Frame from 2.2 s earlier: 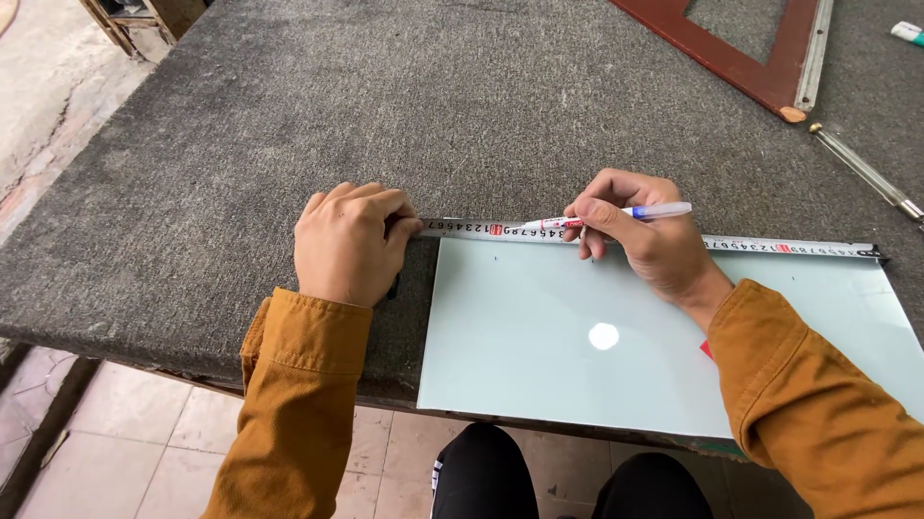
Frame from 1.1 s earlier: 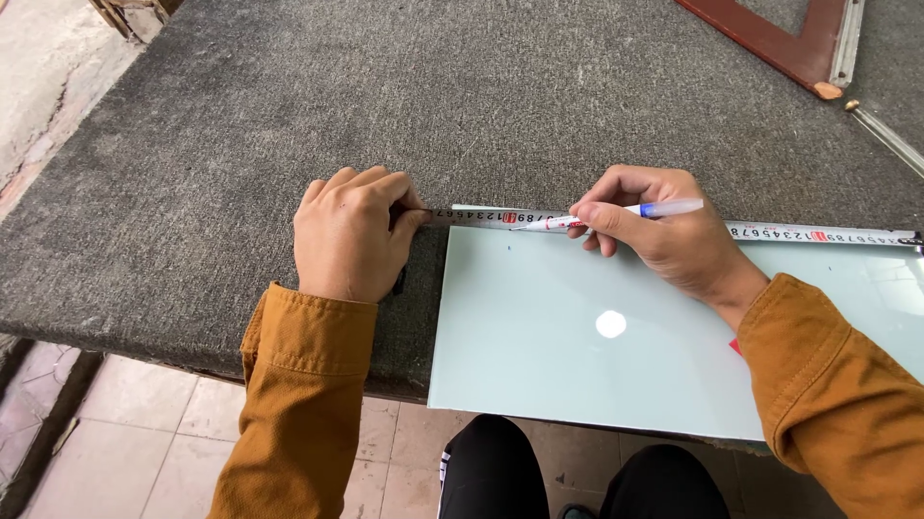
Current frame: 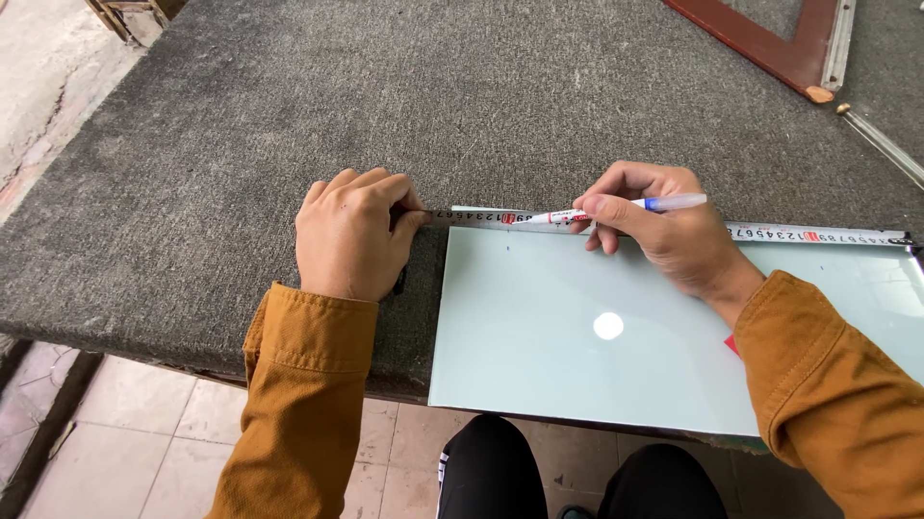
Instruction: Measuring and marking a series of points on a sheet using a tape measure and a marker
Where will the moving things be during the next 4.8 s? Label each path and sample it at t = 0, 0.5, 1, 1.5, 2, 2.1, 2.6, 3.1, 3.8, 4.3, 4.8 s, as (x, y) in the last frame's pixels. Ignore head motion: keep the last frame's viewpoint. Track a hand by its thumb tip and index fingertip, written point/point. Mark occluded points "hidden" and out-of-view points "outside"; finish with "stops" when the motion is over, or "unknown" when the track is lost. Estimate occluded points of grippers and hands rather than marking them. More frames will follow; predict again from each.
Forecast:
black and orange tape measure: (556, 223) (610, 227) (610, 229) (610, 229) (608, 230) (608, 230) (609, 229) (605, 235) (578, 237) stops
white marker with blue end: (615, 209) (746, 208) (731, 226) (727, 228) (725, 228) (726, 228) (732, 226) (889, 216) (833, 238) stops
left hand: (421, 217)/(410, 215) (423, 218)/(409, 219) (418, 220)/(410, 223) (419, 221)/(410, 222) (417, 220)/(408, 224) (418, 221)/(408, 224) (418, 220)/(408, 222) (420, 226)/(407, 231) (405, 217)/(398, 223) stops
right hand: (586, 201)/(584, 208) (706, 199)/(700, 215) (696, 215)/(694, 232) (693, 217)/(694, 234) (692, 218)/(691, 235) (692, 218)/(692, 235) (699, 213)/(694, 229) (853, 202)/(846, 221) (802, 225)/(799, 243) stops

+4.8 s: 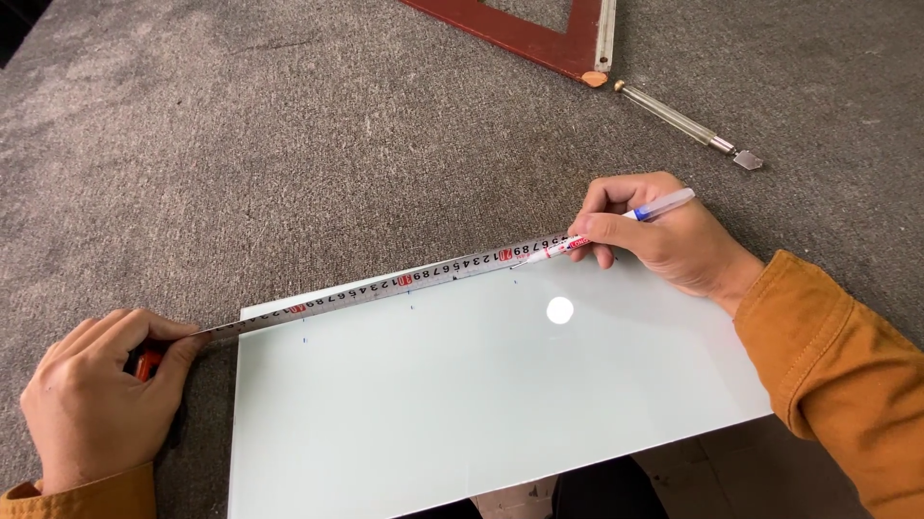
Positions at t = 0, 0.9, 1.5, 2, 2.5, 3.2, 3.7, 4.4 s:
black and orange tape measure: (406, 281) (408, 279) (399, 270) (401, 266) (397, 272) (382, 274) stops
white marker with blue end: (605, 229) (610, 224) (609, 227) (639, 205) (709, 208) (715, 207) stops
right hand: (573, 224)/(584, 242) (579, 220)/(584, 237) (582, 219)/(590, 237) (613, 199)/(613, 215) (674, 196)/(688, 220) (682, 193)/(702, 219) (679, 193)/(699, 219) (683, 187)/(699, 211)

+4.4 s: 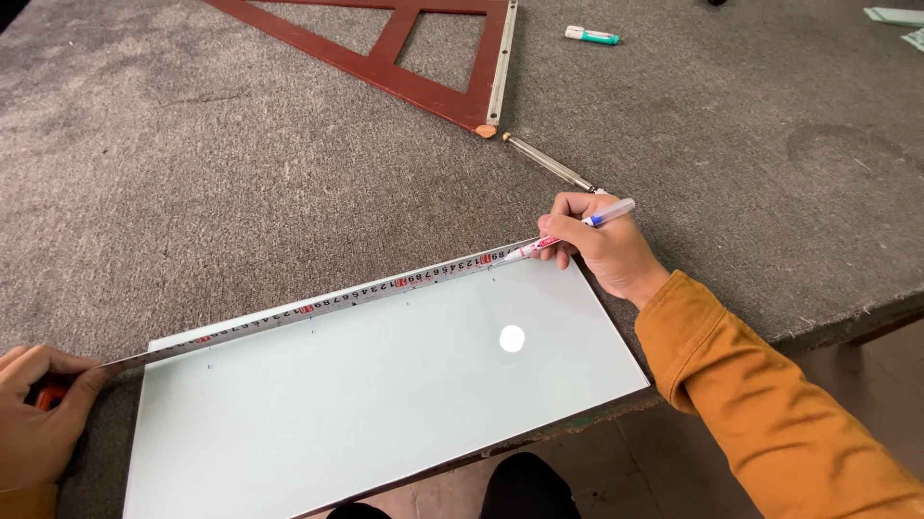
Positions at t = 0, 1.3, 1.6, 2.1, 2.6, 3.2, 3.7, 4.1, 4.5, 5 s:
black and orange tape measure: (308, 308) (319, 323) (310, 325) (310, 325) (310, 325) (345, 295) (478, 259) (333, 300) (302, 332) (301, 329)
white marker with blue end: (566, 232) hidden hidden hidden (596, 159) (628, 190) (571, 220) (612, 228) (592, 238) (589, 235)
left hand: (110, 362)/(98, 371) (48, 492)/(15, 474) unknown

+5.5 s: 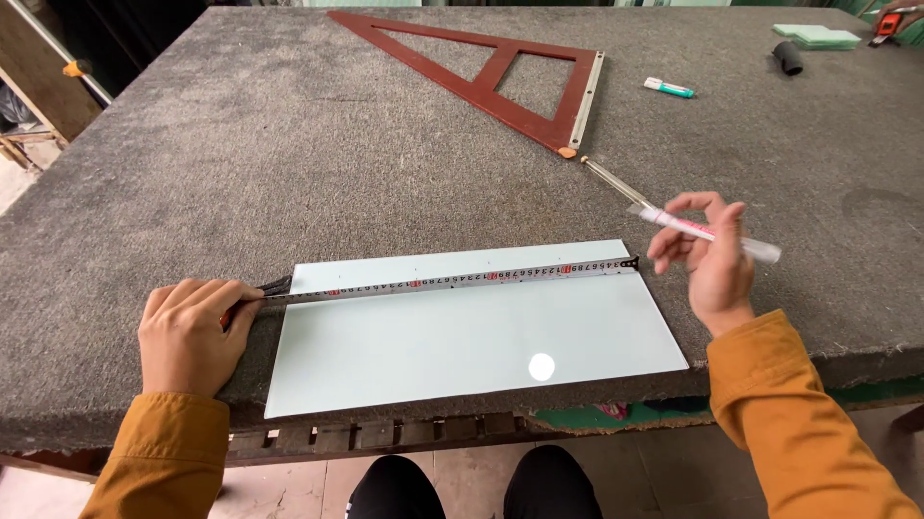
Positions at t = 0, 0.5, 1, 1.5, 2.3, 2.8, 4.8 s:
white marker with blue end: (703, 232) (655, 260) (642, 259) (644, 253) (643, 255) stops
right hand: (740, 203)/(671, 212) (621, 248)/(614, 266) (607, 253)/(616, 259) (607, 247)/(627, 259) stops

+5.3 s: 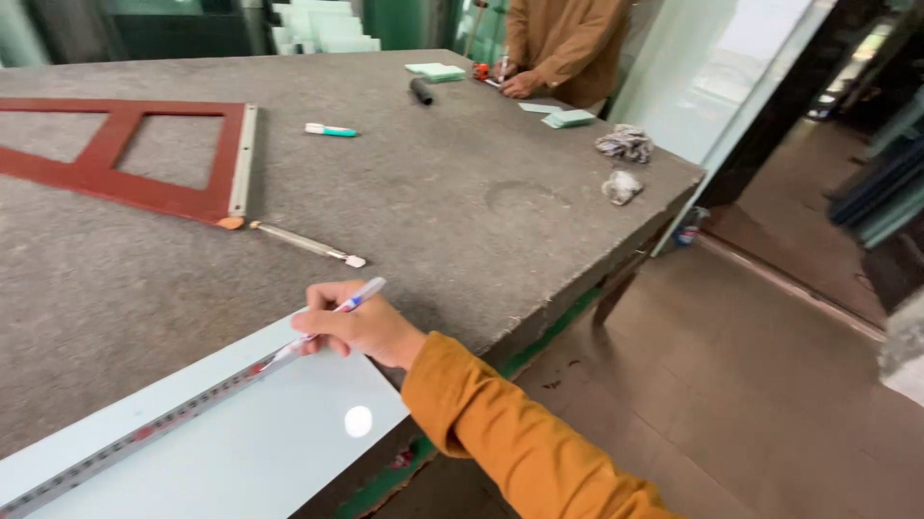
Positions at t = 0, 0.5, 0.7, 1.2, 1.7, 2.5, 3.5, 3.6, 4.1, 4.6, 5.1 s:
black and orange tape measure: hidden (26, 501) (4, 506) (3, 506) (0, 506) (9, 504) (11, 501) stops
white marker with blue end: (326, 323) (329, 314) (324, 313) (328, 304) (236, 360) (233, 370) (232, 372) (233, 371) (232, 371) (235, 364) (148, 412)
right hand: (296, 322)/(316, 333) (291, 319)/(321, 325) (286, 317)/(316, 325) (299, 299)/(327, 309) (198, 367)/(217, 378) (204, 380)/(219, 386) (200, 381)/(222, 389) (202, 381)/(219, 389) (199, 381)/(221, 387) (206, 373)/(224, 380) (108, 415)/(120, 425)

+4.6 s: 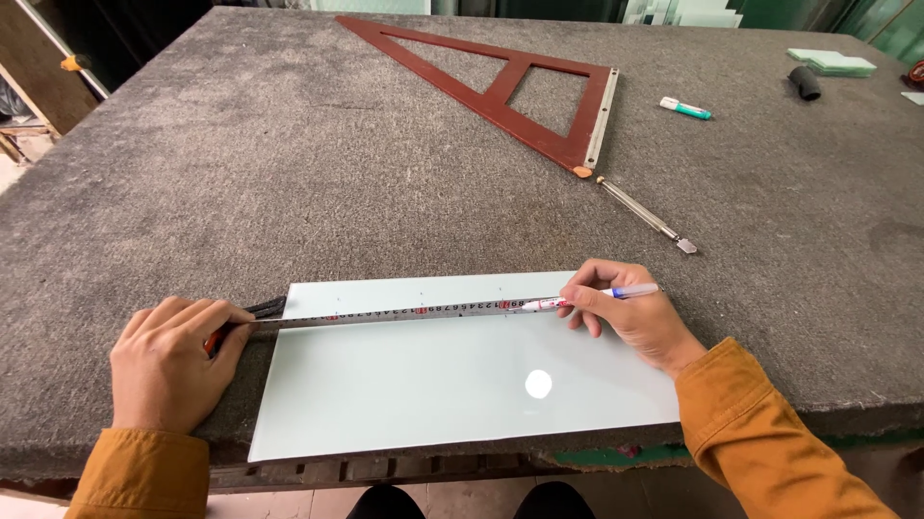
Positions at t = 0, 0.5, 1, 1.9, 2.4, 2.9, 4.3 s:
black and orange tape measure: (420, 310) (424, 307) (425, 308) (424, 308) (424, 308) (423, 307) (380, 309)
white marker with blue end: (588, 297) (526, 301) (498, 302) (496, 302) (496, 301) (496, 290) (403, 307)
right hand: (565, 293)/(572, 305) (506, 290)/(504, 300) (479, 295)/(481, 305) (476, 297)/(477, 305) (477, 297)/(477, 305) (481, 282)/(478, 283) (392, 300)/(390, 306)

